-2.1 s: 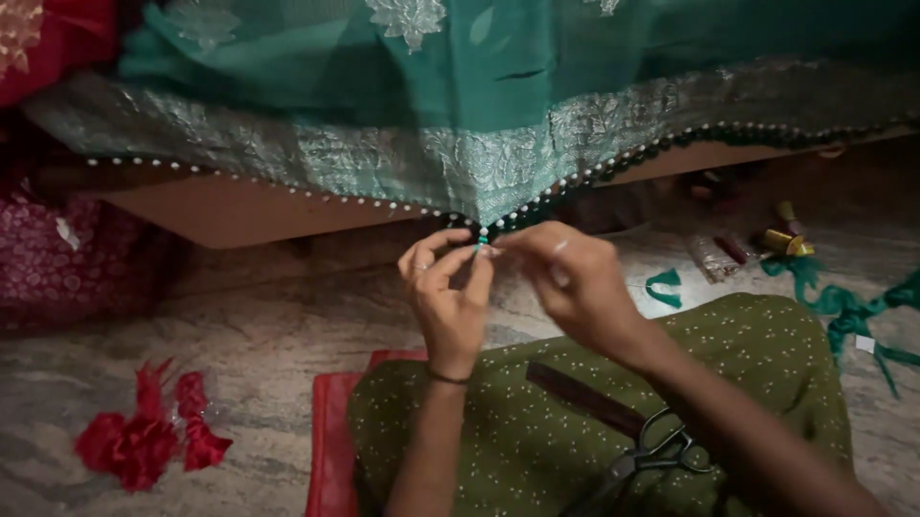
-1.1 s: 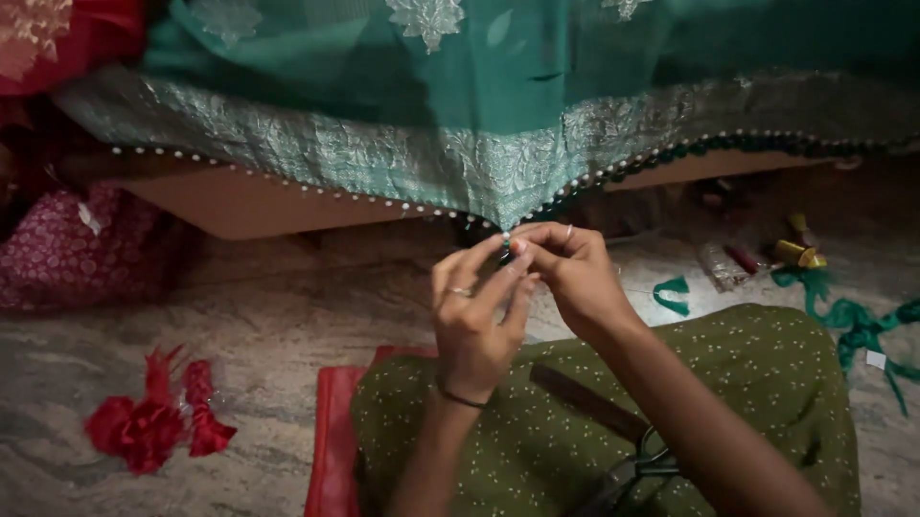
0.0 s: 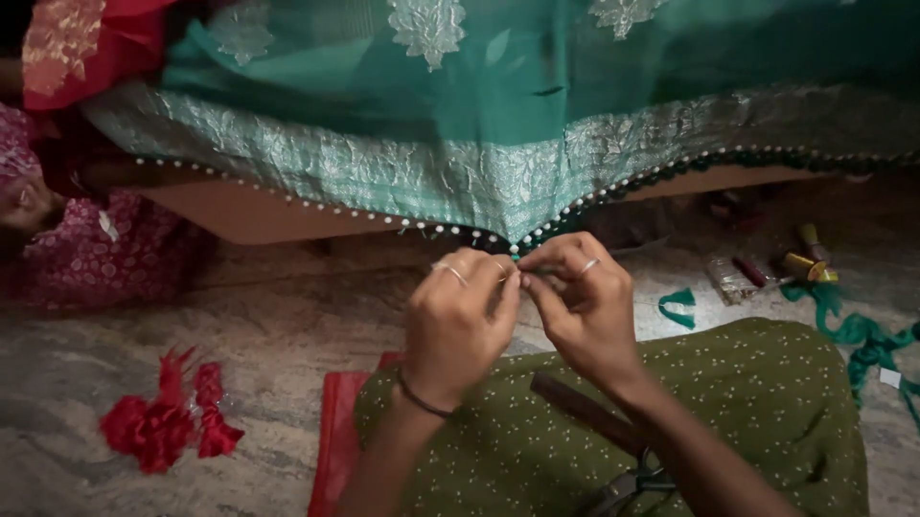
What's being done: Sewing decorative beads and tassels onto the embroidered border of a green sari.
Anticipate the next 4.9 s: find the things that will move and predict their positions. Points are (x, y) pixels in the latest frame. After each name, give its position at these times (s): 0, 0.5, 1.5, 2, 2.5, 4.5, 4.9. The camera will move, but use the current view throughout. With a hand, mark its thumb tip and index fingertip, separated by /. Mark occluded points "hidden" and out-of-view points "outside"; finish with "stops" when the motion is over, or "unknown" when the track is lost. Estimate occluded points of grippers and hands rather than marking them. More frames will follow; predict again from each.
green sari with silver border: (507, 115) (515, 109) (483, 100) (486, 99) (491, 102) (506, 101) (492, 104)
black-handled scissors: (630, 485) (630, 485) (630, 485) (630, 485) (630, 485) hidden (622, 336)
small green tassel: (516, 263) (521, 264) (501, 254) (490, 248) (505, 257) (495, 227) (485, 231)
left hand: (514, 275)/(509, 263) (499, 254)/(499, 256) (489, 257)/(480, 248) (481, 255)/(485, 253) (466, 244)/(472, 249) (477, 251)/(483, 252) (471, 253)/(478, 255)
right hand: (526, 274)/(524, 263) (543, 266)/(541, 268) (507, 249)/(498, 235) (509, 262)/(500, 250) (522, 235)/(522, 233) (801, 477)/(787, 470) (656, 378)/(659, 381)

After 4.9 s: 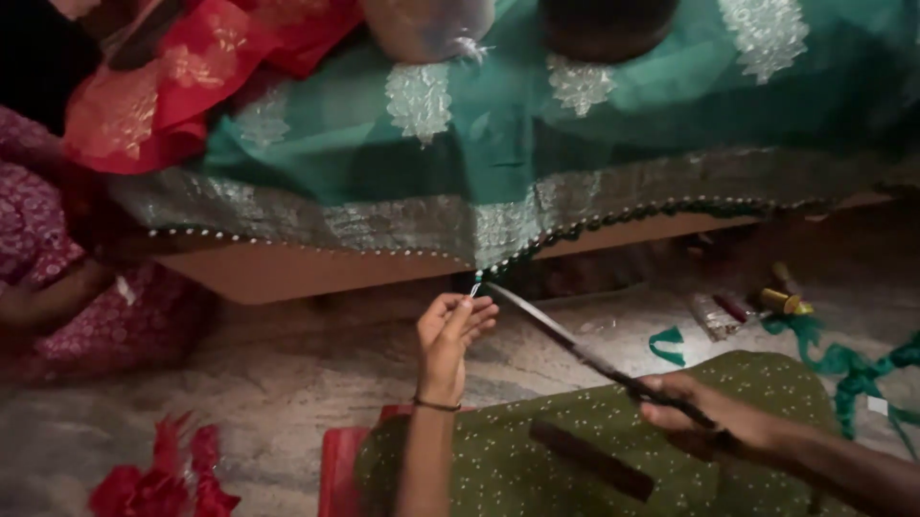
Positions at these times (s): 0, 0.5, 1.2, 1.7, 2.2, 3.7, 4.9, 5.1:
green sari with silver border: (482, 165) (490, 159) (507, 162) stops
black-handled scissors: (611, 373) (587, 363) (613, 369) (647, 292) (626, 295) (612, 300) (603, 297) (602, 306)
small green tassel: (479, 279) (479, 277) (496, 266) (496, 274) (496, 278) (491, 291) (502, 298) (500, 304)
left hand: (466, 299)/(473, 301) (467, 299)/(473, 300) (472, 276)/(462, 265) (502, 317)/(511, 315) (492, 322)/(503, 321) (487, 334)/(501, 334) (491, 348)/(503, 343) (488, 353)/(500, 349)
right hand: (646, 414)/(649, 417) (627, 400)/(637, 415) (642, 413)/(650, 424) (708, 324)/(714, 301) (711, 311)/(693, 289) (690, 311)/(679, 288) (688, 302)/(622, 259) (681, 304)/(626, 266)

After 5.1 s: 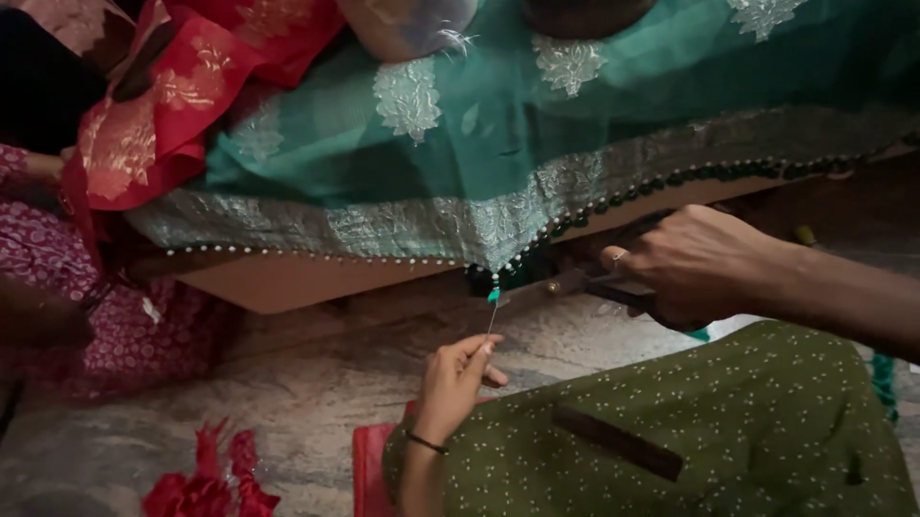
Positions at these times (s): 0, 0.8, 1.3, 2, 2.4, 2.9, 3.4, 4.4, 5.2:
green sari with silver border: (483, 151) (486, 150) (483, 162) (482, 157) (493, 155) (490, 160) (491, 161) (503, 157) (495, 164)
black-handled scissors: (575, 286) outside outside outside outside outside (734, 453) (648, 326) (646, 325)
dark brown comb: (618, 442) (618, 442) (620, 390) (539, 298) (661, 467) (681, 463) stops
small green tassel: (494, 294) (486, 257) (504, 277) (500, 300) (505, 286) (508, 301) (506, 312) (512, 306) (506, 258)
left hand: (487, 344)/(501, 339) (475, 281)/(473, 268) (487, 272)/(498, 272) (498, 278)/(513, 277) (497, 265)/(514, 267) (510, 296)/(525, 297) (511, 322)/(524, 320) (509, 325)/(504, 348) (510, 297)/(514, 300)
right hand: (674, 273)/(616, 241) (689, 499)/(683, 480) (607, 365)/(590, 356) (584, 287)/(553, 277) (687, 458)/(680, 454) outside/(714, 504) (785, 476)/(790, 463) (678, 378)/(709, 335) (683, 376)/(717, 357)

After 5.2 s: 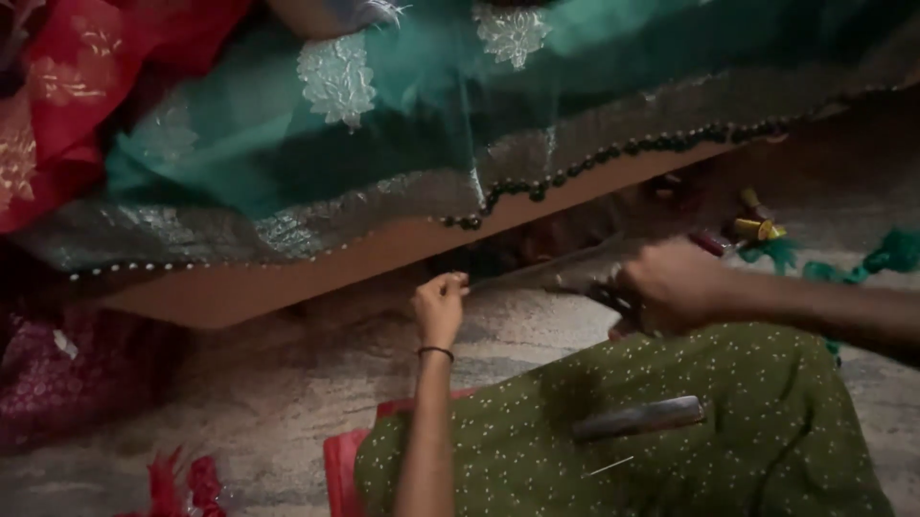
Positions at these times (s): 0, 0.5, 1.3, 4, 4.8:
green sari with silver border: (431, 126) (431, 126) (389, 139) (437, 101) (436, 92)
small green tassel: (450, 223) (450, 223) (443, 273) (473, 216) (468, 203)
left hand: (455, 276)/(460, 278) (410, 268)/(412, 268) (420, 269)/(423, 259) (474, 230)/(476, 214) (467, 221)/(461, 214)
right hand: (621, 332)/(652, 311) (739, 498)/(733, 482) (715, 113)/(685, 121) outside/(877, 149) outside/(879, 37)

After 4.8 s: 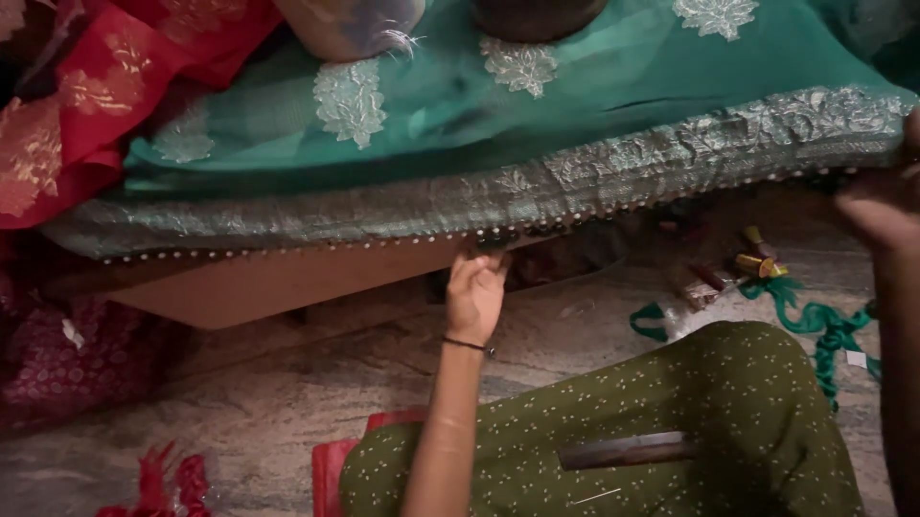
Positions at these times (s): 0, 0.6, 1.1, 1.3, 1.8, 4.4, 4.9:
green sari with silver border: (460, 136) (464, 145) (464, 150) (465, 153) (463, 157) (406, 140) (406, 140)
small green tassel: (484, 246) (498, 276) (491, 258) (486, 260) (477, 255) (425, 246) (425, 246)
left hand: (482, 260)/(477, 252) (484, 268)/(497, 267) (521, 258)/(518, 250) (521, 260)/(505, 265) (506, 258)/(500, 244) unknown
right hand: outside/(906, 103) (905, 125)/(856, 119) (893, 131)/(857, 118) (879, 136)/(844, 126) (864, 146)/(840, 130) (806, 331)/(808, 326) (794, 320)/(802, 317)

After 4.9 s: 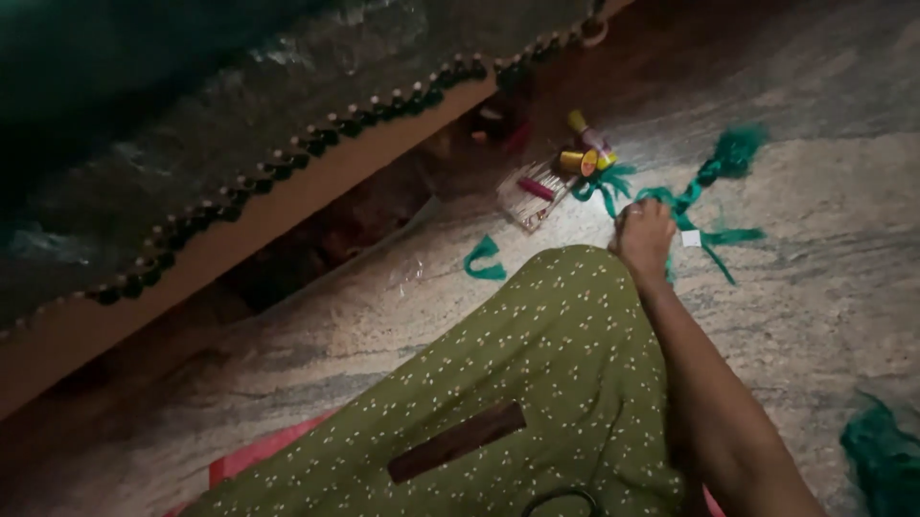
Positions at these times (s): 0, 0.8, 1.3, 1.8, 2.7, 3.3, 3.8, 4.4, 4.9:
dark brown comb: (457, 441) (457, 441) (457, 441) (457, 441) (457, 441) (457, 441) (391, 478) (529, 325) (605, 333)
long bundle of green silk thread: (632, 204) (601, 329) (469, 328) (438, 394) (375, 420) (387, 407) (419, 369) (421, 381) (475, 375)
right hand: (619, 219)/(626, 214) (557, 333)/(563, 325) (444, 367)/(447, 375) (464, 379)/(471, 387) (394, 456)/(388, 434) (476, 391)/(480, 379) (441, 482)/(416, 456) (558, 358)/(545, 336) (609, 357)/(603, 330)

